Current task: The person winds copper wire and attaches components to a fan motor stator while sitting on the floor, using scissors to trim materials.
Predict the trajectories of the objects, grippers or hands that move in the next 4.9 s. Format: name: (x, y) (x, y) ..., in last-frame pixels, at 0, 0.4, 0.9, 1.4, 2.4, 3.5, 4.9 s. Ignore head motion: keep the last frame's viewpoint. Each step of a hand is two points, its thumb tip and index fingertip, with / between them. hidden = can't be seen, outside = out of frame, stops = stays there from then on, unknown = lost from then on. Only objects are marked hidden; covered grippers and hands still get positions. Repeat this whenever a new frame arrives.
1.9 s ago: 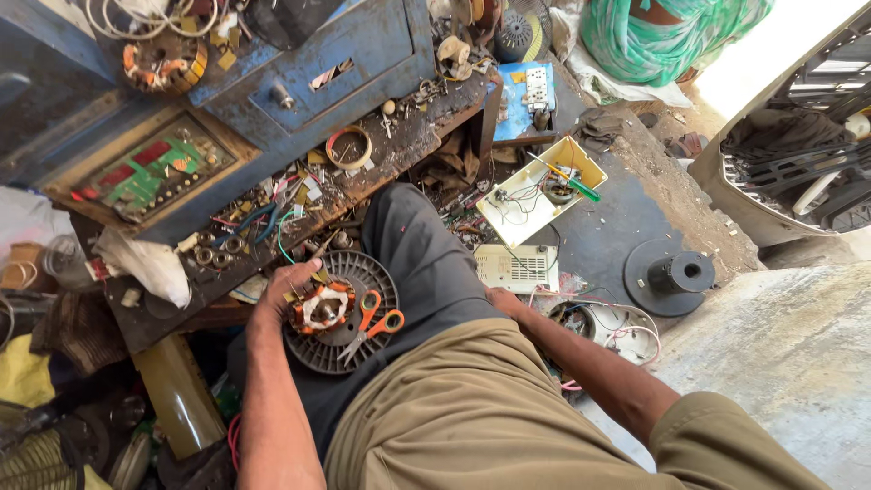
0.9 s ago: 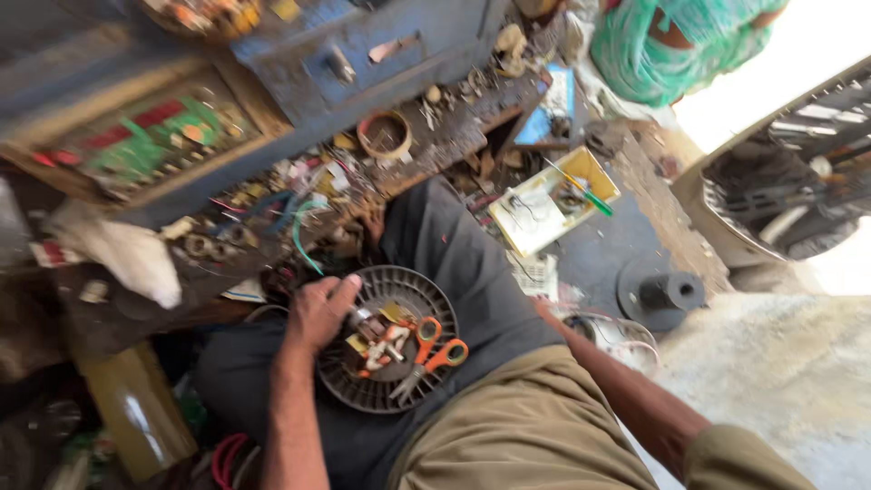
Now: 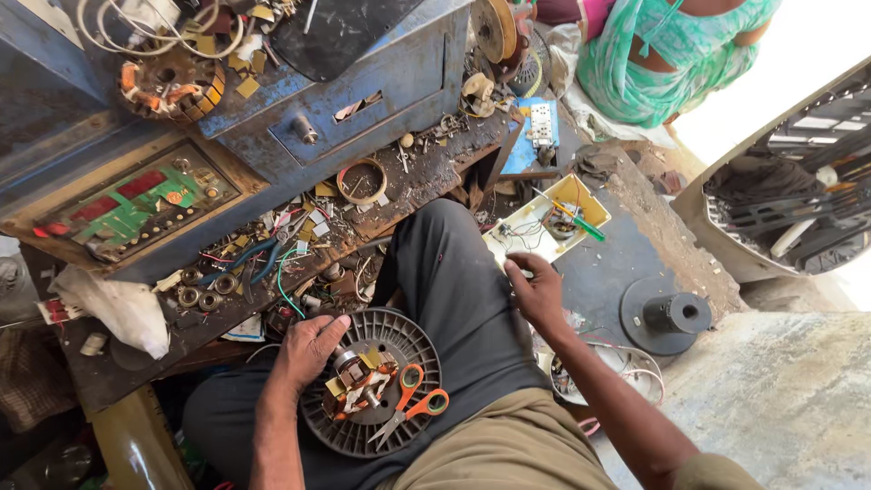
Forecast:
black round ribbed plastic spool: (370, 382) (377, 394) (372, 389) (346, 394) (322, 405) stops
fan motor stator with copper coils and shaft: (361, 384) (373, 395) (371, 388) (349, 400) (361, 388) (351, 385) (361, 392)
thin copper wire: hidden hidden hidden hidden (365, 364) (315, 307) (405, 379)
left hand: (343, 319)/(334, 341) (349, 337)/(340, 356) (329, 325)/(330, 310) (324, 417)/(307, 405) (366, 406)/(337, 385) (342, 357)/(333, 356) (342, 377)/(340, 364)
right hand: (505, 267)/(507, 260) (392, 342)/(387, 319) (394, 330)/(388, 312) (389, 331)/(381, 312) (376, 374)/(357, 373) (340, 325)/(336, 324) (426, 394)/(412, 394)

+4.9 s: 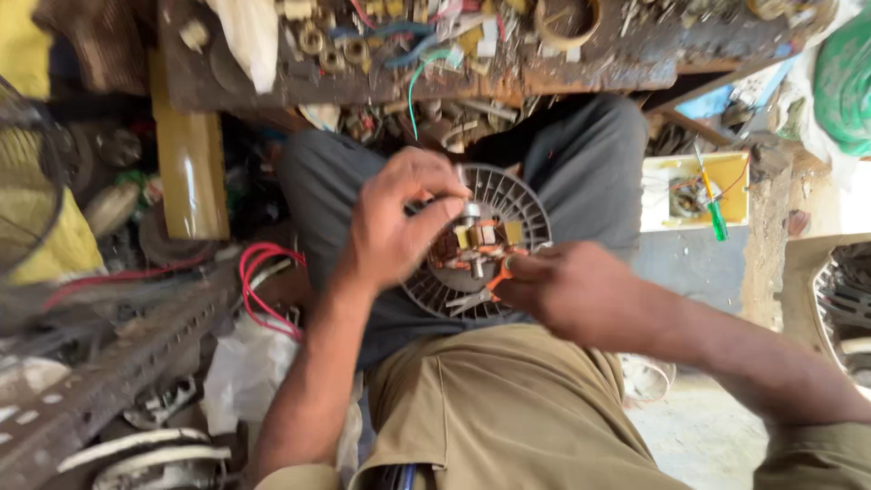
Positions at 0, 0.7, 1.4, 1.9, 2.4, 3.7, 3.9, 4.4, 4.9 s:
fan motor stator with copper coils and shaft: (475, 241) (477, 224) (486, 227) (476, 229) (481, 220) (490, 228) (474, 240) (483, 235) (493, 224)
thin copper wire: (517, 255) (560, 115) (499, 166) (527, 188) (529, 212) (500, 174) (538, 121) (482, 138) (507, 165)
left hand: (470, 215)/(474, 199) (478, 253)/(487, 229) (482, 238)/(485, 227) (493, 267)/(492, 258) (477, 244)/(482, 230) (485, 236)/(489, 227) (489, 183)/(479, 174) (493, 192)/(483, 186) (493, 237)/(497, 227)
right hand: (530, 281)/(517, 273) (539, 238)/(535, 225) (502, 171)/(502, 166) (530, 204)/(535, 197) (531, 247)/(526, 241) (500, 186)/(500, 177) (500, 198)/(502, 188) (491, 155)/(491, 152) (505, 174)/(507, 163)

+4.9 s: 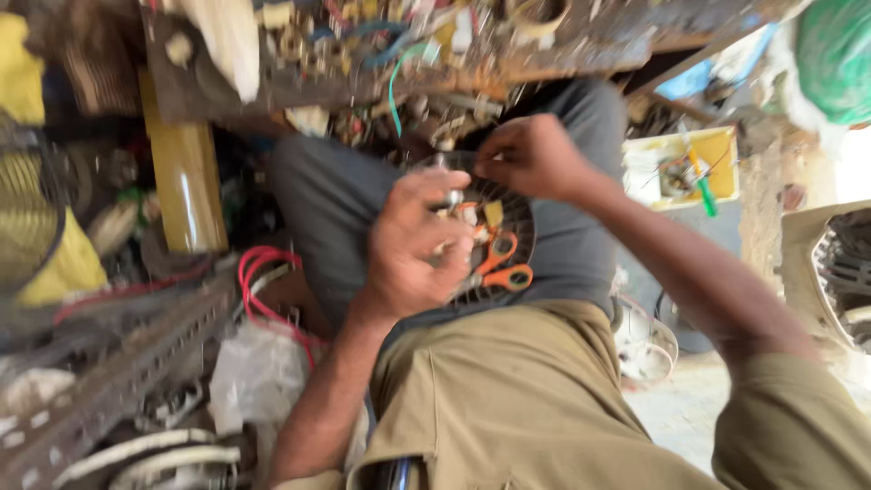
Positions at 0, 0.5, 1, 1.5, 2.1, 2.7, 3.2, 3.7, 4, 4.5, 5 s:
thin copper wire: (479, 163) (509, 183) (537, 214) (531, 103) (507, 233) (479, 217) (525, 92) (457, 149) (533, 231) (479, 209) (530, 87)
left hand: (464, 230)/(467, 221) (466, 246)/(475, 230) (465, 227)/(466, 221) (471, 260)/(475, 241) (444, 203)/(446, 194) (453, 195)/(452, 182) (471, 185)/(459, 176) (472, 199)/(465, 191) (459, 212)/(464, 197) (466, 192)/(464, 183) (478, 182)/(463, 178)
right hand: (478, 173)/(479, 162) (518, 191)/(520, 184) (529, 252)/(525, 248) (533, 191)/(532, 184) (495, 274)/(493, 264) (494, 241)/(500, 228) (473, 173)/(477, 169) (472, 165)/(469, 157) (526, 258)/(519, 253) (503, 236)/(492, 230) (479, 178)/(482, 175)

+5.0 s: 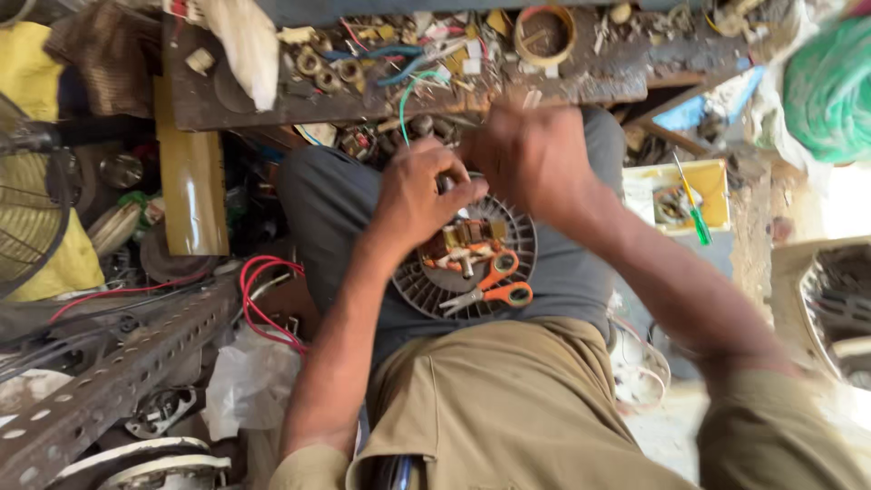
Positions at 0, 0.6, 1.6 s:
thin copper wire: (528, 103) (526, 111) (491, 180)
left hand: (475, 192)/(461, 188) (474, 189)/(462, 184) (444, 264)/(448, 251)
right hand: (476, 189)/(480, 186) (479, 195)/(482, 186) (494, 192)/(492, 185)

